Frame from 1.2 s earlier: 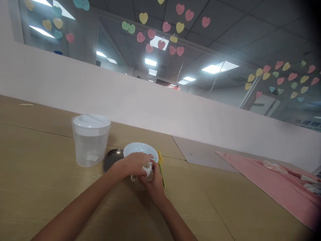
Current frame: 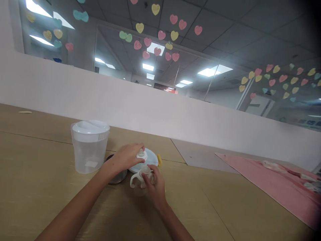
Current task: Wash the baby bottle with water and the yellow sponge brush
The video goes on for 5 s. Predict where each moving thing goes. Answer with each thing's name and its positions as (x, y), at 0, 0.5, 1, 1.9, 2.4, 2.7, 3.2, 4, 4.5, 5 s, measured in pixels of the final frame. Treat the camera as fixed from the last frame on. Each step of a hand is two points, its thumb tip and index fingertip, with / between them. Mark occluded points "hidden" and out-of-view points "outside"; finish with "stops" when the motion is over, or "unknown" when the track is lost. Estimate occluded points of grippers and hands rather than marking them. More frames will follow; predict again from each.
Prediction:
white screw collar ring: (142, 156) (136, 148) (136, 144) (152, 159) (153, 160) (151, 165) (143, 166) stops
clear silicone nipple: (141, 152) (132, 145) (132, 143) (146, 158) (138, 151) hidden hidden hidden hidden hidden
weighted bottle straw: (148, 171) (155, 151) (151, 159) hidden hidden hidden hidden hidden hidden hidden
clear pitcher with white lid: (90, 147) (90, 147) (90, 147) (90, 147) (90, 147) (90, 147) (90, 147) (96, 146) (99, 146) (105, 147)
left hand: (145, 158)/(143, 152) (140, 150)/(135, 147) (138, 147)/(132, 147) (152, 164)/(148, 160) (143, 155)/(141, 152) (135, 165)/(132, 164) (122, 126)/(118, 134) unknown
right hand: (144, 172)/(146, 166) (158, 145)/(160, 142) (152, 158)/(154, 153) (153, 159)/(151, 153) (153, 161)/(154, 155) (151, 165)/(154, 163) (152, 165)/(153, 167) stops

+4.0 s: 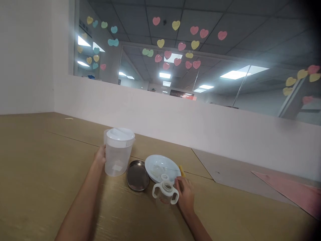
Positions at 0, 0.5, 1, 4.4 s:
clear pitcher with white lid: (122, 152) (123, 152) (128, 154) (126, 148)

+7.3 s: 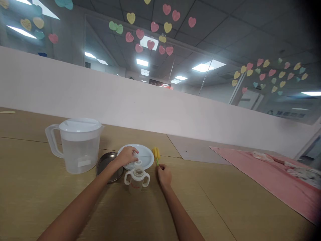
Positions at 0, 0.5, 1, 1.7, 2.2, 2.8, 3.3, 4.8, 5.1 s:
clear bottle cap: (130, 159) (130, 159) (130, 159) (130, 159) (130, 159) (130, 159) (130, 159) (130, 159) (132, 152)
weighted bottle straw: hidden (134, 149) (133, 145) (138, 147) (140, 147) (141, 146) (143, 150) hidden (104, 163)
yellow sponge brush: (157, 155) (159, 152) (167, 141) (147, 145) (150, 145) (147, 145) (147, 145) (146, 147) (145, 147)
left hand: (137, 158)/(138, 153) (138, 149)/(136, 145) (136, 138)/(137, 139) (141, 145)/(140, 152) (142, 146)/(141, 145) (142, 145)/(142, 150) (145, 148)/(144, 149) (120, 154)/(120, 155) (134, 157)/(134, 154)
right hand: (160, 166)/(158, 165) (162, 165)/(159, 164) (167, 158)/(166, 153) (157, 161)/(154, 156) (158, 161)/(155, 157) (156, 161)/(154, 157) stops

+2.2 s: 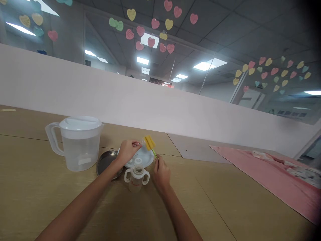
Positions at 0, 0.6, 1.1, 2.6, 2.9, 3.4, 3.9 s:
clear bottle cap: (131, 157) (131, 157) (131, 157) (131, 157) (132, 150) (134, 139) (141, 143)
weighted bottle straw: (140, 145) (141, 144) (143, 148) hidden (104, 161) stops
left hand: (142, 144)/(141, 143) (142, 143)/(142, 148) (145, 146)/(145, 147) (121, 152)/(120, 153) (134, 156)/(134, 152) (133, 139)/(131, 134) (140, 140)/(143, 137)

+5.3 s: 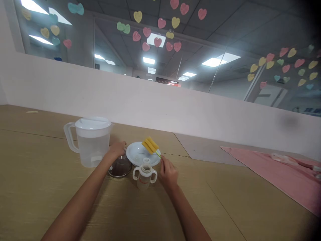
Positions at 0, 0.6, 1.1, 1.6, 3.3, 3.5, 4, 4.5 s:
clear bottle cap: (123, 149) (120, 155) stops
white screw collar ring: (146, 161) (146, 161) (146, 161) (146, 161) (146, 162) (145, 147) (141, 135) (118, 164)
left hand: (123, 153)/(126, 145) (137, 158)/(140, 155) (149, 144)/(147, 135) (149, 137)/(149, 136) (149, 161)/(146, 162) (149, 150)/(147, 150) (142, 136)/(141, 135) (121, 165)/(124, 159)

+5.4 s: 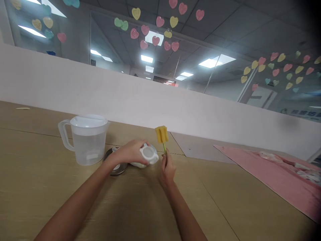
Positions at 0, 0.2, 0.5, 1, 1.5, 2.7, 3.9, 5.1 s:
baby bottle with white handles: (146, 153) (133, 138) (130, 138) (134, 142) (137, 147) (150, 170) (144, 172) (144, 172)
weighted bottle straw: (109, 157) (109, 157) (109, 157) (109, 157) (109, 157) (109, 157) (107, 162) (133, 148)
yellow sponge brush: (162, 135) (147, 139) (142, 143) (143, 148) (146, 152) hidden (156, 150) (156, 150)
left hand: (148, 162)/(149, 149) (139, 145)/(138, 134) (133, 139)/(138, 134) (139, 142)/(144, 141) (143, 147)/(148, 146) (156, 172)/(160, 146) (118, 156)/(116, 159) (132, 146)/(137, 148)
right hand: (165, 157)/(164, 149) (160, 159)/(158, 150) (158, 159)/(154, 151) (155, 159)/(152, 153) (152, 160)/(150, 154) (159, 166)/(160, 166) (157, 157)/(155, 154) (141, 183)/(138, 187)

